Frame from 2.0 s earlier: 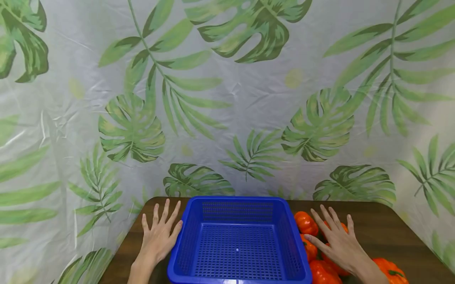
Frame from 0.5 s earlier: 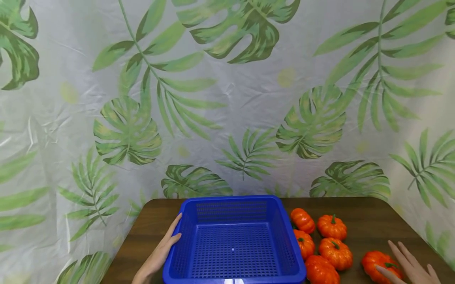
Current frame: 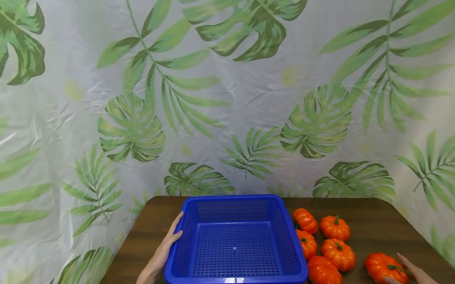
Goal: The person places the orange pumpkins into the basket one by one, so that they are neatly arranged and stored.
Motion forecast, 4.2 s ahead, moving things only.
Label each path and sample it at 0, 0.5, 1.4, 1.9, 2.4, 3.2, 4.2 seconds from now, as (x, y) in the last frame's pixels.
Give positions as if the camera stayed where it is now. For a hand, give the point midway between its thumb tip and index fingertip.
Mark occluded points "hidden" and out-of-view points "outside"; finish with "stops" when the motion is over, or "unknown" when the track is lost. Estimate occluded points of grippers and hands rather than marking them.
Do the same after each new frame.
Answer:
small orange pumpkin: (386, 269) (383, 261) (299, 216) (262, 208) (232, 207) (210, 215) (204, 228)

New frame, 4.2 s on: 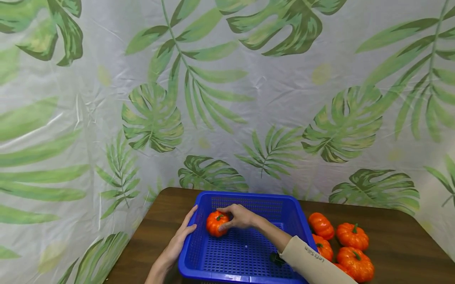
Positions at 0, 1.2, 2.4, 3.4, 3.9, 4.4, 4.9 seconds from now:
right hand: (221, 218) (238, 205) (345, 214) (359, 229) (355, 231) (353, 231) (354, 227)

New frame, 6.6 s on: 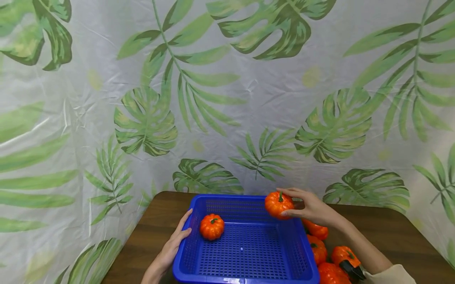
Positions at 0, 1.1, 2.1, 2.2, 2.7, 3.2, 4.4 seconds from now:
small orange pumpkin: (279, 205) (248, 209) (236, 220) (236, 223) (236, 228) stops
right hand: (281, 200) (250, 204) (238, 216) (238, 217) (239, 223) (239, 224) (266, 201)

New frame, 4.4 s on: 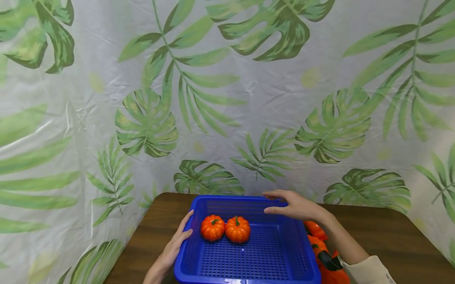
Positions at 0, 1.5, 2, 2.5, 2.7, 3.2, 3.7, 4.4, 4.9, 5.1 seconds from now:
small orange pumpkin: (351, 261) (351, 261) (351, 261) (349, 261) (349, 261) (353, 253) (343, 235) (316, 215) (297, 210) (292, 209)
right hand: (267, 201) (355, 249) (356, 253) (351, 253) (351, 253) (356, 247) (347, 230) (320, 209) (301, 204) (296, 204)

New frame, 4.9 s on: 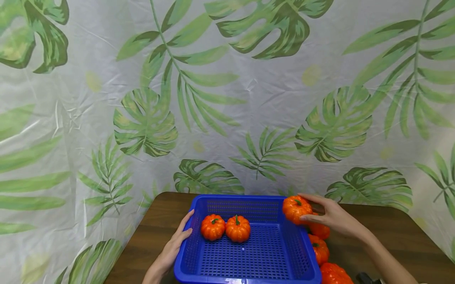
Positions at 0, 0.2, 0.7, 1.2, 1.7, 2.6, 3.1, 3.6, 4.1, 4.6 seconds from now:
small orange pumpkin: (297, 210) (292, 209) (280, 211) (271, 217) (265, 235) (269, 232) (266, 233) stops
right hand: (301, 204) (296, 204) (284, 205) (274, 211) (270, 217) (270, 228) (266, 228) (265, 225) (283, 210) (308, 212)

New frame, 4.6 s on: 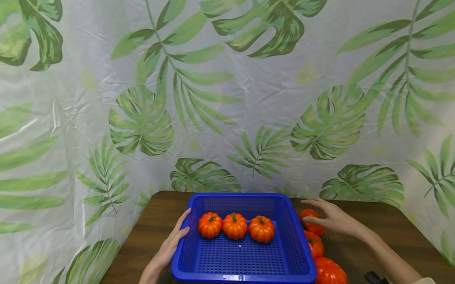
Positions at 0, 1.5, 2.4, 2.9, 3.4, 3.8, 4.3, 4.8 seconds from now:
small orange pumpkin: (312, 222) (313, 221) (325, 223) (328, 223) (328, 225) (324, 217) (308, 203) (295, 199)
right hand: (303, 209) (310, 217) (324, 217) (327, 219) (326, 220) (324, 213) (309, 198) (296, 195)

